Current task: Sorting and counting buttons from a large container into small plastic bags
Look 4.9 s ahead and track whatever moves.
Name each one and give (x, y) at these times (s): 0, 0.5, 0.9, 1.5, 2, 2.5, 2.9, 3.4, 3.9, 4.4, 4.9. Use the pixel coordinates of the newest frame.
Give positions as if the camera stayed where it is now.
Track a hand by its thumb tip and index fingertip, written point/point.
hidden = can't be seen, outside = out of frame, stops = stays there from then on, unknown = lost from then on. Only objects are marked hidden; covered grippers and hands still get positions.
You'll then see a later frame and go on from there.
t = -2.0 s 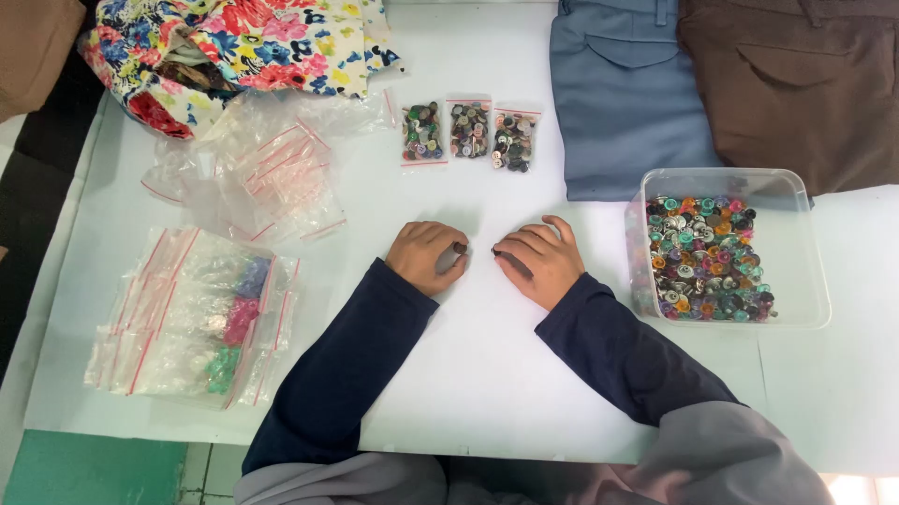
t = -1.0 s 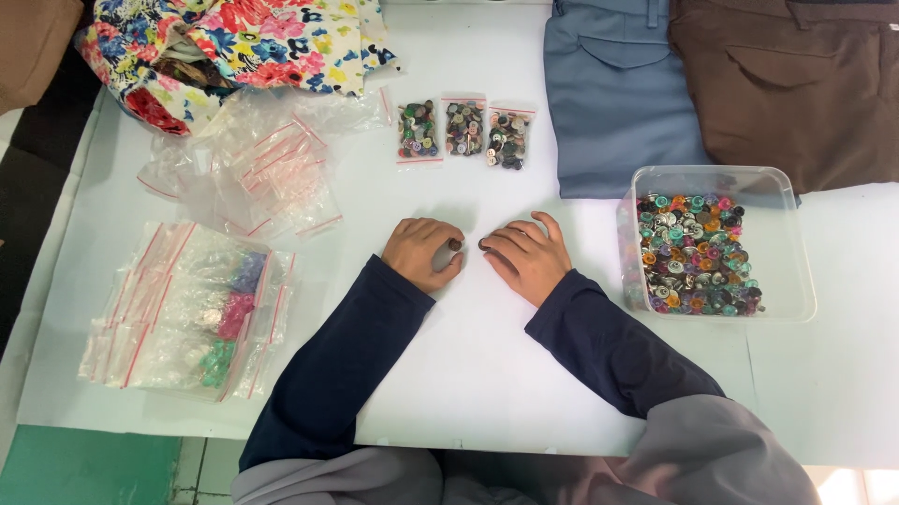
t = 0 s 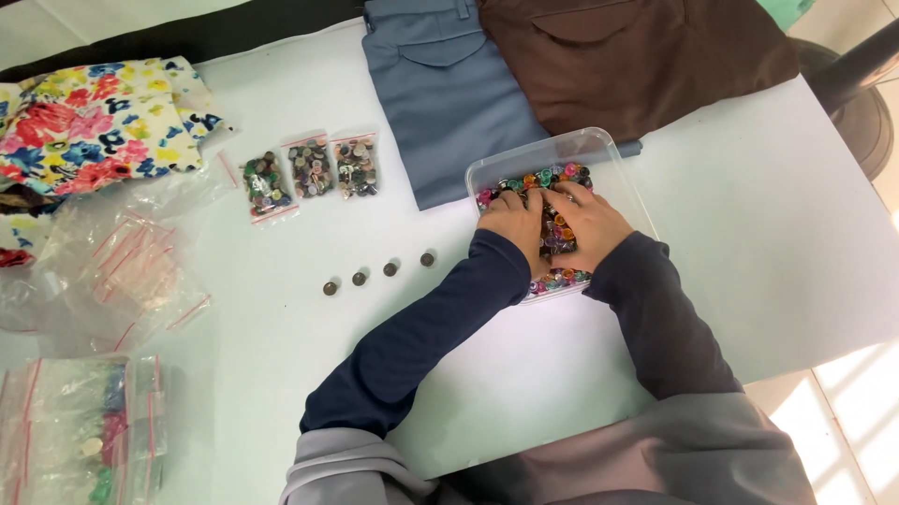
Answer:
dark round button: hidden hidden hidden hidden hidden (509, 270) (421, 316) hidden hidden hidden hidden
left hand: (535, 255)/(530, 190) (535, 203)/(547, 196) (535, 191)/(547, 192) (558, 226)/(569, 195) (545, 211)/(551, 204) (508, 275)/(505, 276) (419, 316)/(416, 315) (417, 309)/(408, 306) (413, 307)/(405, 304) (401, 306)/(399, 304) (400, 304)/(396, 299)
right hand: (549, 263)/(543, 194) (566, 223)/(554, 198) (582, 223)/(565, 200) (570, 210)/(558, 214) (566, 202)/(562, 215) (582, 204)/(585, 197) (581, 211)/(566, 197) (557, 230)/(548, 215) (535, 240)/(530, 228) (543, 230)/(539, 232) (430, 304)/(422, 297)

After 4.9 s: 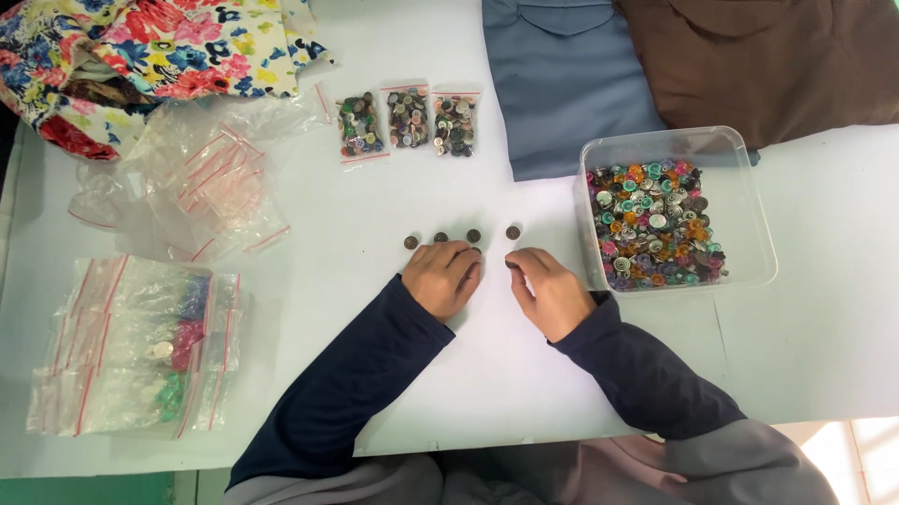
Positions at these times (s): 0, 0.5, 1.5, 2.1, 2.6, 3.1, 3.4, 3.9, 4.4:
dark round button: hidden (477, 249) (519, 253) stops
left hand: (477, 264)/(475, 258) (474, 262)/(475, 256) (606, 213)/(607, 223) (634, 199)/(641, 186) (654, 221)/(665, 187) (657, 198)/(657, 188) (658, 208)/(655, 201) (654, 192)/(661, 178) (630, 199)/(644, 187)
right hand: (512, 269)/(505, 261) (517, 255)/(520, 253) (607, 264)/(619, 228) (681, 218)/(665, 196) (683, 231)/(677, 182) (708, 227)/(690, 195) (728, 236)/(711, 197) (687, 222)/(684, 187) (689, 205)/(692, 190)

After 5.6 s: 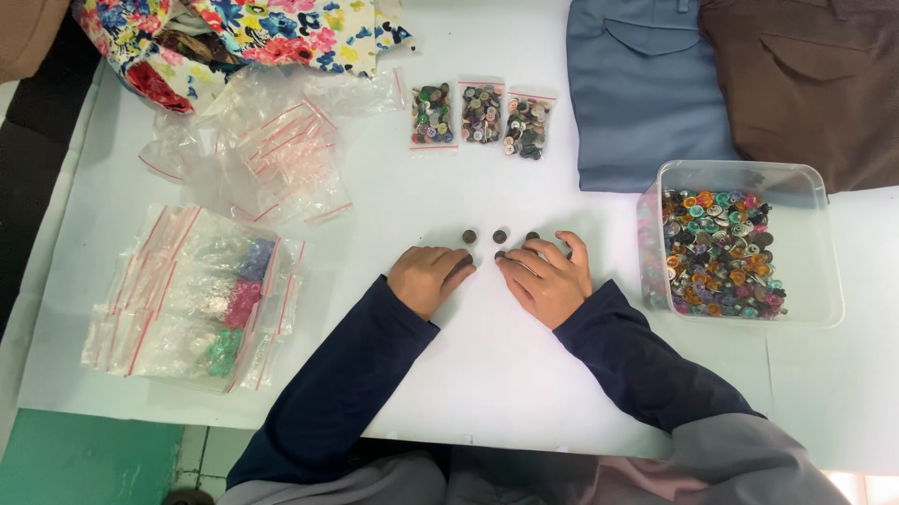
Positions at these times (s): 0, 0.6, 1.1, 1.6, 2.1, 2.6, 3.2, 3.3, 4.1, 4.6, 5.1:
dark round button: (500, 255) (505, 257) (536, 258) stops
left hand: (472, 268)/(466, 253) (470, 262)/(468, 248) (539, 273)/(538, 257) (680, 303)/(674, 250) (688, 263)/(681, 241) (729, 236)/(723, 219) (721, 261)/(742, 217) (725, 269)/(749, 219) (741, 234)/(741, 228) (729, 242)/(737, 236) (711, 255)/(717, 251)
right hand: (504, 263)/(503, 267) (513, 271)/(506, 260) (622, 286)/(625, 270) (677, 307)/(698, 218) (717, 261)/(716, 223) (754, 244)/(742, 233) (752, 260)/(738, 226) (751, 265)/(737, 230) (741, 252)/(736, 216) (724, 259)/(724, 222) (773, 239)/(745, 208)

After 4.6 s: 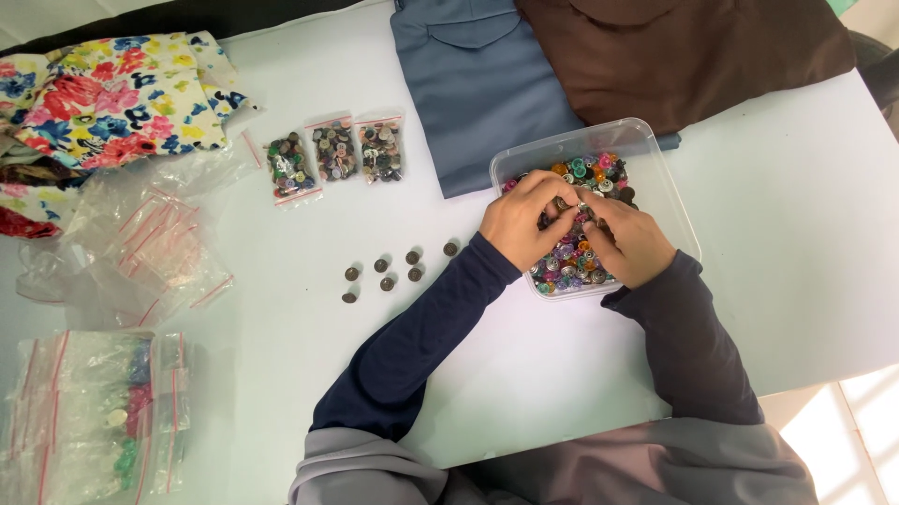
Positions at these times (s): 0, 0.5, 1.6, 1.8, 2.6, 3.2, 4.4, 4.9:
small clear zip bag: hidden hidden hidden hidden hidden (286, 314) (289, 343) (277, 351)
dark round button: hidden (530, 242) (300, 303) (298, 299) (298, 299) (298, 299) hidden hidden
left hand: (570, 211)/(570, 204) (525, 239)/(523, 235) (300, 314)/(280, 285) (301, 316)/(280, 285) (255, 301)/(238, 282) (218, 344)/(190, 325) (277, 307)/(286, 305) (250, 305)/(327, 299)
right hand: (585, 223)/(575, 187) (591, 202)/(559, 178) (325, 294)/(286, 262) (324, 298)/(287, 267) (320, 299)/(298, 276) (306, 306)/(307, 311) (284, 324)/(277, 326) (278, 315)/(271, 316)

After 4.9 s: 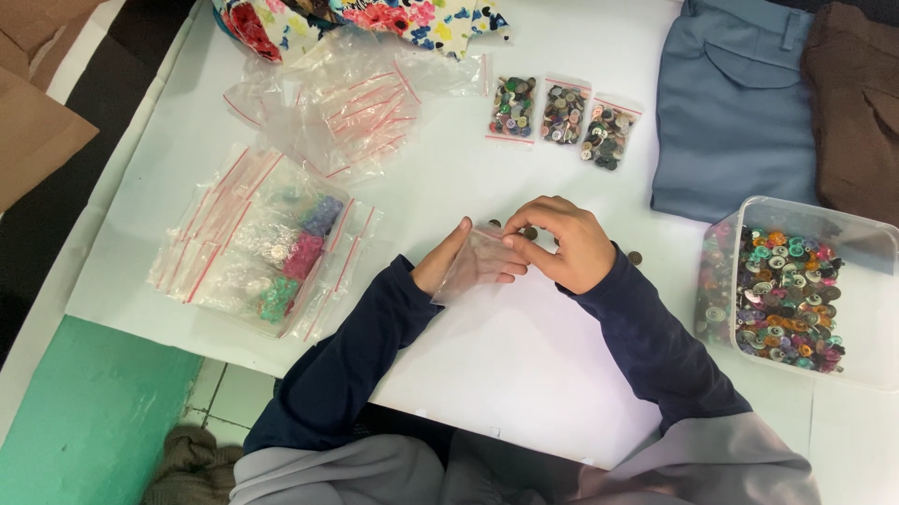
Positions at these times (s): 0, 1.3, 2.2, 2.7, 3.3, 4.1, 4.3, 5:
small clear zip bag: (473, 267) (444, 229) (473, 271) (456, 235) (476, 257) (511, 206) (526, 208) (547, 250)
left hand: (464, 214)/(519, 243) (423, 189)/(473, 192) (470, 231)/(511, 244) (441, 195)/(480, 197) (482, 233)/(505, 226) (503, 163)/(541, 175) (528, 165)/(562, 177) (556, 216)/(582, 233)
right hand: (511, 237)/(508, 235) (487, 246)/(482, 244) (510, 233)/(496, 229) (518, 258)/(511, 249) (515, 236)/(495, 223) (557, 269)/(549, 263) (561, 255)/(558, 246) (594, 238)/(577, 219)

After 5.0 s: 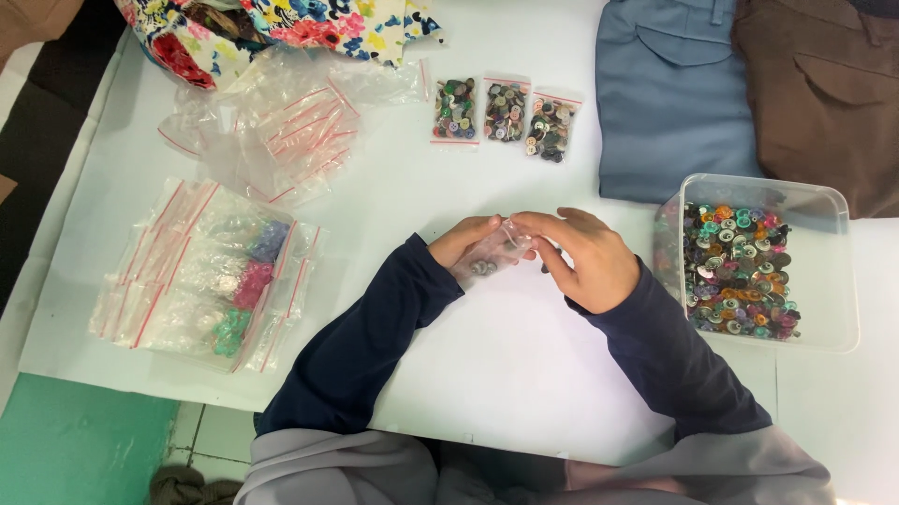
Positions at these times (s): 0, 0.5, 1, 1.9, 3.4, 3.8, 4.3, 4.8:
small clear zip bag: (492, 252) (492, 233) (492, 251) (498, 249) (516, 213) (518, 216) (523, 222) (524, 226)
left hand: (499, 217)/(529, 230) (486, 195)/(526, 208) (499, 218)/(529, 222) (501, 220)/(536, 228) (519, 243)/(505, 235) (519, 226)/(520, 224) (514, 221)/(511, 225) (517, 225)/(511, 222)
right hand: (533, 236)/(512, 219) (542, 272)/(540, 268) (527, 230)/(512, 222) (552, 221)/(549, 216) (535, 221)/(531, 217) (535, 222)/(531, 210) (531, 219)/(530, 211) (524, 231)/(529, 217)

